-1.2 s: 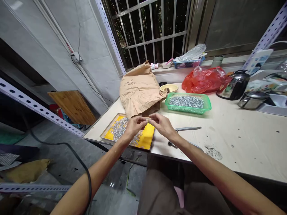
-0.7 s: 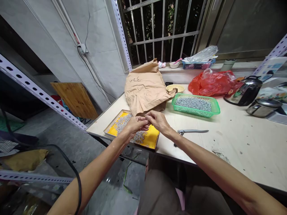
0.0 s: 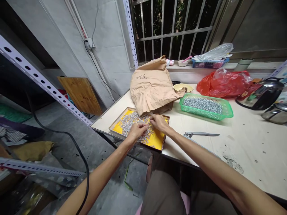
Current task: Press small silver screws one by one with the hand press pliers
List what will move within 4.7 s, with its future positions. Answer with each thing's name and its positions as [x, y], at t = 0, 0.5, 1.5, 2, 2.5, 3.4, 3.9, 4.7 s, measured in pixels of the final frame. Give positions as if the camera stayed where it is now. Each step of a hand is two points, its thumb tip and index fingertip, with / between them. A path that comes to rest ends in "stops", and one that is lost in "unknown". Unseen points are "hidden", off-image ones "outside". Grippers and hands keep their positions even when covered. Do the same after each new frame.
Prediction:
left hand: [149, 126]/[149, 127] [153, 122]/[151, 126] [149, 132]/[152, 132] [150, 130]/[150, 130] [153, 133]/[153, 133] [148, 133]/[149, 131] [149, 128]/[149, 128] [142, 132]/[143, 132]
right hand: [152, 121]/[150, 121] [152, 118]/[148, 116] [155, 126]/[155, 127] [154, 124]/[156, 127] [154, 128]/[152, 129] [151, 126]/[153, 129] [149, 124]/[148, 126] [145, 127]/[148, 129]

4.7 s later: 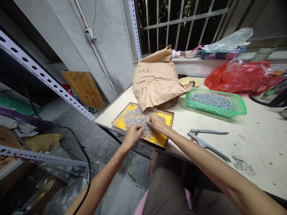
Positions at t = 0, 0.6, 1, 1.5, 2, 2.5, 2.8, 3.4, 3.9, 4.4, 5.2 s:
left hand: [145, 127]/[146, 128] [154, 125]/[151, 129] [151, 126]/[152, 127] [143, 124]/[145, 123] [150, 127]/[151, 127] [152, 127]/[151, 130] [146, 126]/[145, 122] [145, 127]/[147, 124] [152, 128]/[152, 131] [146, 125]/[146, 127] [142, 126]/[145, 124]
right hand: [148, 123]/[151, 124] [151, 122]/[153, 126] [156, 123]/[157, 128] [152, 127]/[152, 127] [152, 123]/[152, 125] [152, 124]/[151, 124] [155, 127]/[153, 128] [152, 130]/[154, 132] [153, 127]/[154, 129] [153, 129]/[154, 131] [148, 131]/[148, 130]

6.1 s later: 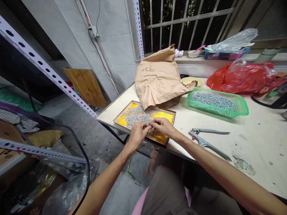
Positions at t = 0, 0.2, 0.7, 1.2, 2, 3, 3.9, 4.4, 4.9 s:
gray metal hand press pliers: [202, 141] [202, 141] [202, 141] [202, 141] [202, 141] [202, 141] [206, 137] [204, 138] [209, 139]
small silver screw: hidden hidden hidden hidden hidden hidden [190, 134] [195, 134] [195, 140]
left hand: [151, 126]/[149, 128] [151, 126]/[151, 129] [142, 120]/[143, 122] [138, 121]/[140, 122] [144, 127]/[146, 124] [147, 126]/[147, 130] [191, 135]/[188, 134] [200, 135]/[194, 134] [200, 138]/[192, 140]
right hand: [151, 124]/[151, 127] [152, 123]/[151, 126] [148, 127]/[147, 128] [150, 126]/[148, 127] [149, 128]/[147, 128] [151, 127]/[151, 126] [212, 144]/[207, 140] [215, 143]/[212, 144] [223, 144]/[217, 144]

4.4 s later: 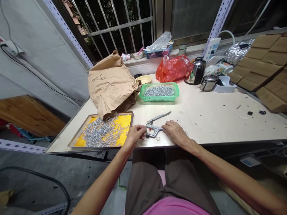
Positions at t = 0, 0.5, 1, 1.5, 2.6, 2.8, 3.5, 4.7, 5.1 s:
small silver screw: [147, 129] [149, 133] [150, 136] [150, 137] hidden hidden hidden hidden hidden
left hand: [149, 128]/[147, 129] [152, 130]/[148, 134] [153, 135]/[150, 138] [153, 135]/[150, 138] [160, 131]/[159, 123] [161, 130]/[159, 122] [162, 128]/[160, 129] [178, 150]/[173, 136] [177, 151]/[175, 137]
right hand: [164, 129]/[163, 130] [167, 128]/[165, 129] [164, 129]/[164, 130] [164, 134]/[157, 117] [163, 130]/[162, 123] [164, 132]/[161, 122] [165, 129]/[166, 127] [149, 140]/[149, 142] [149, 138]/[149, 139]

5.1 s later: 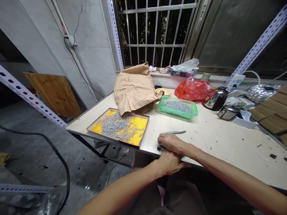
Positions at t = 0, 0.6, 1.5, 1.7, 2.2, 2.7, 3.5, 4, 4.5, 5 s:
small silver screw: hidden hidden hidden hidden hidden hidden [160, 139] [162, 142] [161, 145] [160, 147]
left hand: [191, 166]/[189, 152] [168, 145]/[171, 141] [148, 125]/[149, 124] [135, 120]/[136, 121] [139, 129]/[139, 130] [142, 129]/[141, 132] [160, 140]/[162, 141] [165, 141]/[162, 143] [164, 144]/[161, 145] [162, 147]/[160, 148]
right hand: [162, 144]/[161, 145] [190, 81]/[190, 76] [178, 152]/[175, 144] [179, 153]/[177, 145] [179, 153]/[178, 146] [180, 151]/[178, 146] [176, 146]/[174, 144] [176, 143]/[174, 142] [177, 143]/[174, 142] [174, 144]/[173, 144]

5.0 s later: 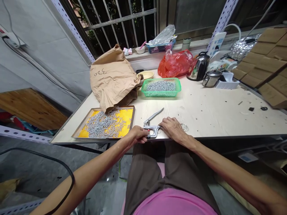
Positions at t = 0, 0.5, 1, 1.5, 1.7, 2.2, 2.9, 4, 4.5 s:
gray metal hand press pliers: [156, 127] [156, 127] [155, 126] [159, 122] [160, 122] [161, 124] [155, 128] [157, 128] [152, 129]
small silver screw: [148, 134] [148, 133] hidden hidden hidden hidden [145, 134] [151, 92] hidden
right hand: [160, 127]/[160, 127] [161, 132]/[155, 113] [161, 130]/[161, 120] [163, 130]/[161, 120] [164, 129]/[162, 122] [163, 127]/[164, 125] [162, 114]/[160, 114] [151, 96]/[151, 94] [159, 131]/[155, 130]

